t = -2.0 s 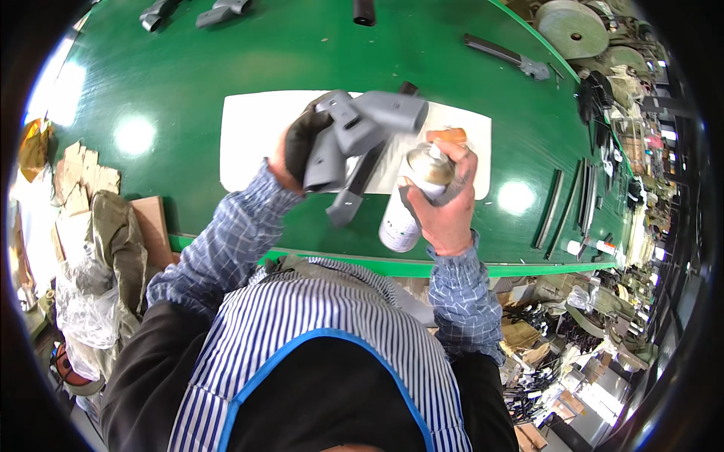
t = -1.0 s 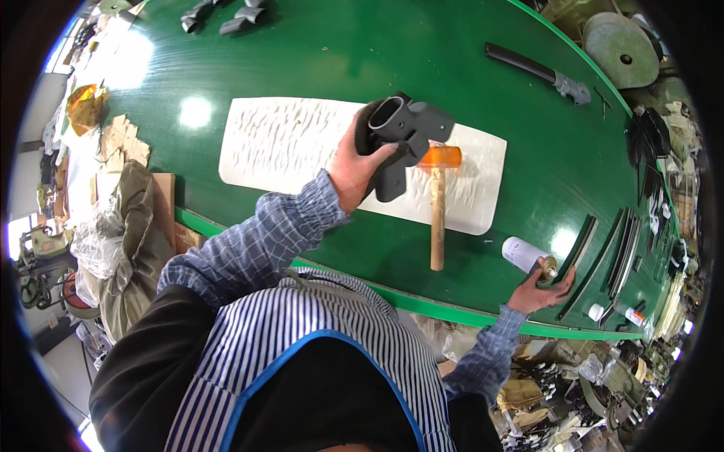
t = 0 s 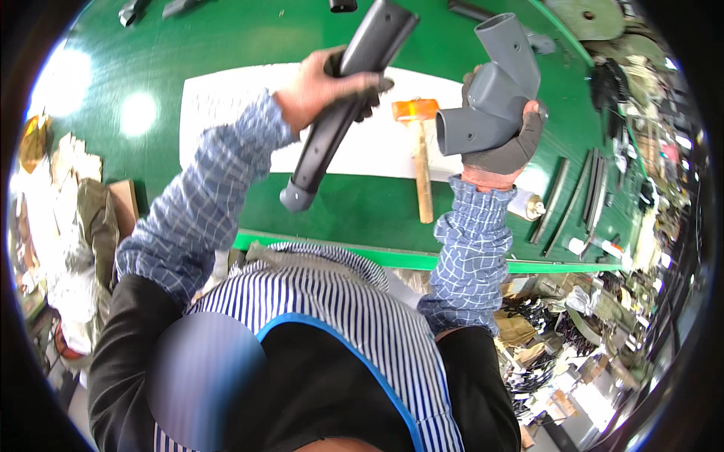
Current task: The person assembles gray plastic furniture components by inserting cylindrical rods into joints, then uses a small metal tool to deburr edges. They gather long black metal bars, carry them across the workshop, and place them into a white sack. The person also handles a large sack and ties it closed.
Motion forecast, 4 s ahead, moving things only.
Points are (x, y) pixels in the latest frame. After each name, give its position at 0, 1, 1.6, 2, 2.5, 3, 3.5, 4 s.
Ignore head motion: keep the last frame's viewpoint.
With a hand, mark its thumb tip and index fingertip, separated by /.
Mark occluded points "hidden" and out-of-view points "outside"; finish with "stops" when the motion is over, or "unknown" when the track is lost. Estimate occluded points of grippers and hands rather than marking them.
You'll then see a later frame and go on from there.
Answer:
gray plastic three-way joint: (498, 96) outside outside outside (599, 281) (460, 237) (401, 178) (434, 181)
black tube with gray end cap: (345, 102) (337, 72) (420, 181) (451, 229) (472, 267) (419, 275) (394, 243) (415, 244)
orange mallet with wooden handle: (419, 136) (419, 136) (419, 136) (419, 136) (419, 136) (423, 158) (439, 157) (439, 157)
left hand: (379, 92)/(372, 77) (367, 122)/(371, 96) (348, 69)/outside (399, 122)/(456, 23) (368, 122)/(376, 81) (397, 183)/(424, 157) (311, 121)/(311, 89) (212, 69)/(206, 51)

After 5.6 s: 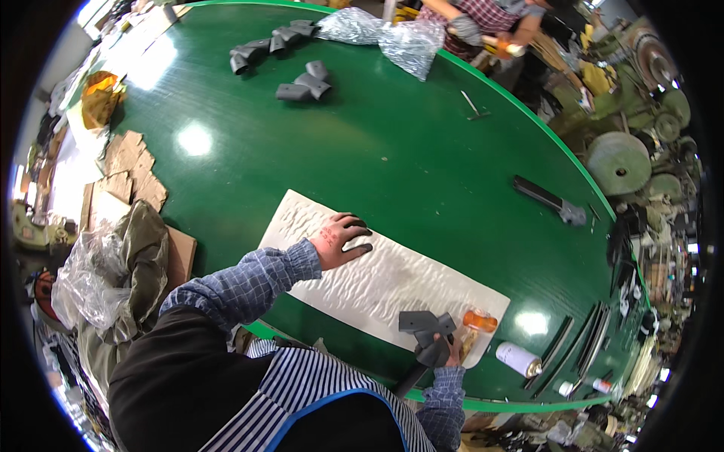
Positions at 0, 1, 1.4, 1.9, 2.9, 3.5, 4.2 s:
gray plastic three-way joint: (431, 332) (431, 335) (430, 335) (430, 334) (547, 379) (542, 314) (525, 320)
black tube with gray end cap: (409, 379) (408, 378) (409, 379) (408, 382) (415, 435) (437, 405) outside
black tube with gray end cap: hidden (483, 40) (483, 40) (496, 169) (351, 349) (356, 311) (338, 324)
left hand: (369, 251)/(370, 236) (315, 107)/(306, 80) (401, 135)/(388, 100) (465, 207)/(483, 172) (430, 294)/(446, 256) (429, 320)/(442, 281) (421, 329)/(431, 296)
right hand: (435, 335)/(434, 329) (434, 349)/(436, 345) (428, 342)/(432, 334) (429, 341)/(427, 335) (548, 399)/(563, 352) (543, 349)/(573, 294) (513, 366)/(552, 304)

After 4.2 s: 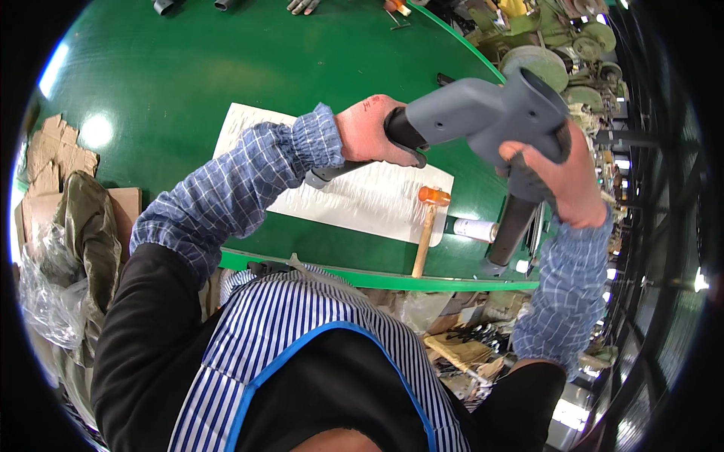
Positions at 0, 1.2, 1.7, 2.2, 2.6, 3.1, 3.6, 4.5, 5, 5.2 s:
gray plastic three-way joint: (509, 122) (440, 142) (502, 95) (526, 117) (508, 76) (472, 75) (491, 35) hidden hidden hidden
black tube with gray end cap: (510, 229) (473, 190) (489, 254) (504, 245) (473, 170) (407, 62) (430, 26) hidden hidden hidden
black tube with gray end cap: (368, 147) (341, 144) (356, 134) (390, 111) (396, 44) (467, 16) hidden hidden hidden hidden
left hand: (416, 169)/(413, 143) (501, 119)/(537, 108) (384, 98)/(401, 53) (353, 169)/(346, 133) (337, 81)/(332, 37) (265, 168)/(258, 139) (261, 160)/(258, 129) (353, 230)/(358, 201) (359, 243)/(363, 214) (358, 251)/(359, 221)
right hand: (516, 153)/(520, 117) (456, 155)/(451, 123) (503, 105)/(506, 89) (535, 123)/(525, 114) (517, 79)/(501, 81) (478, 81)/(467, 75) (470, 65)/(467, 65) (488, 246)/(499, 244) (494, 244)/(499, 242) (484, 241)/(500, 235)

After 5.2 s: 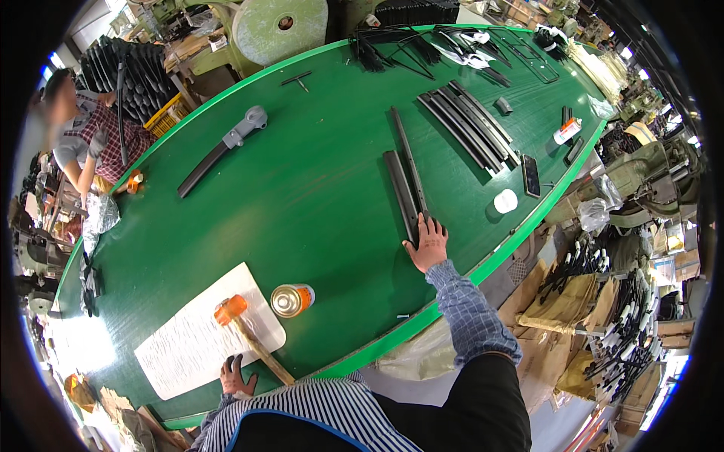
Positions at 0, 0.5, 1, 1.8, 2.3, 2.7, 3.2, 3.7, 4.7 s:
long thin black metal bar: (409, 166) (413, 186) (413, 186) hidden hidden hidden hidden hidden hidden
left hand: (255, 378)/(238, 355) (270, 374)/(254, 346) (271, 375)/(259, 354) outside outside outside outside outside outside
right hand: (407, 242)/(422, 212) (438, 332)/(448, 320) (368, 425)/(371, 418) outside outside outside outside outside outside

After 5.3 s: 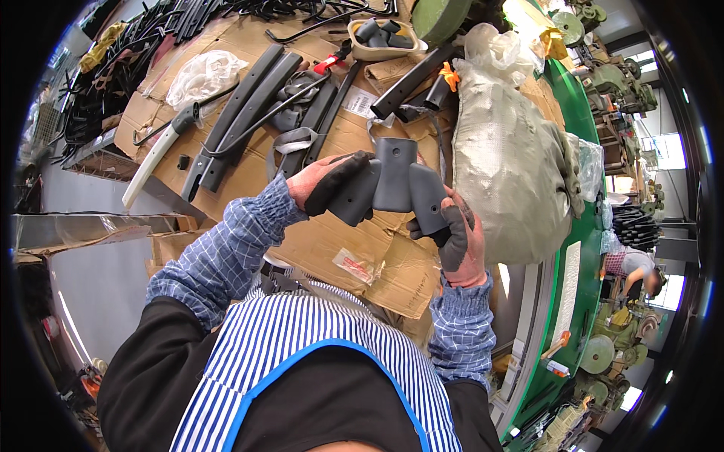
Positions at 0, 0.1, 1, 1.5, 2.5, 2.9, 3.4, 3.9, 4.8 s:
gray plastic three-way joint: (393, 181) (400, 188) (431, 293) (420, 306) (435, 287) (433, 296) (435, 301) (418, 298) (376, 194)
gray plastic three-way joint: (294, 102) (294, 102) (294, 102) (299, 88) (306, 98) (320, 94) (332, 42) (336, 86) (321, 40)
bent black rod with red lever: (269, 113) (269, 113) (269, 113) (269, 113) (273, 95) (263, 57) (252, 58) (262, 56) (262, 56)
left hand: (357, 157)/(373, 163) (361, 155)/(380, 174) (316, 187)/(317, 175) (290, 140)/(306, 116) (313, 117)/(303, 106) (322, 113)/(314, 102) (340, 62)/(325, 59) (330, 104)/(324, 85) (313, 39)/(327, 40)
right hand: (450, 199)/(431, 187) (458, 212)/(436, 197) (435, 303)/(440, 289) (422, 315)/(426, 299) (447, 302)/(435, 291) (445, 308)/(433, 298) (445, 314)/(434, 306) (425, 312)/(414, 305) (381, 202)/(383, 202)

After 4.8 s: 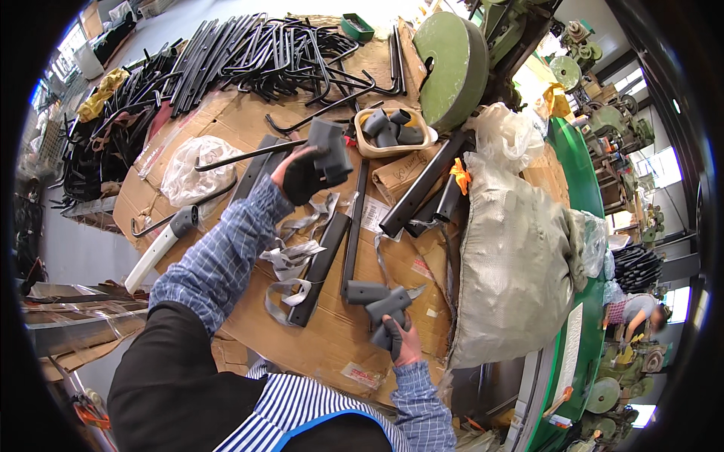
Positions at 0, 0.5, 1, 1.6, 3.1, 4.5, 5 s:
gray plastic three-way joint: (382, 307) (370, 298) (370, 298) (370, 298) (370, 298) hidden hidden
gray plastic three-way joint: (327, 153) (300, 246) (297, 205) (320, 147) (300, 198) hidden hidden
translucent white plastic bag: (200, 171) (200, 171) (200, 171) (200, 171) (171, 99) (338, 206) (381, 220)
left hand: (317, 147)/(333, 144) (298, 256)/(302, 237) (294, 236)/(302, 214) (311, 155)/(322, 152) (154, 115)/(147, 112) (339, 266)/(334, 235) (329, 280)/(349, 261)
right hand: (387, 318)/(389, 313) (385, 134)/(399, 127) (391, 160)/(392, 155) (386, 152)/(394, 141) (336, 191)/(309, 174) (330, 200)/(329, 183) (378, 197)/(375, 177)

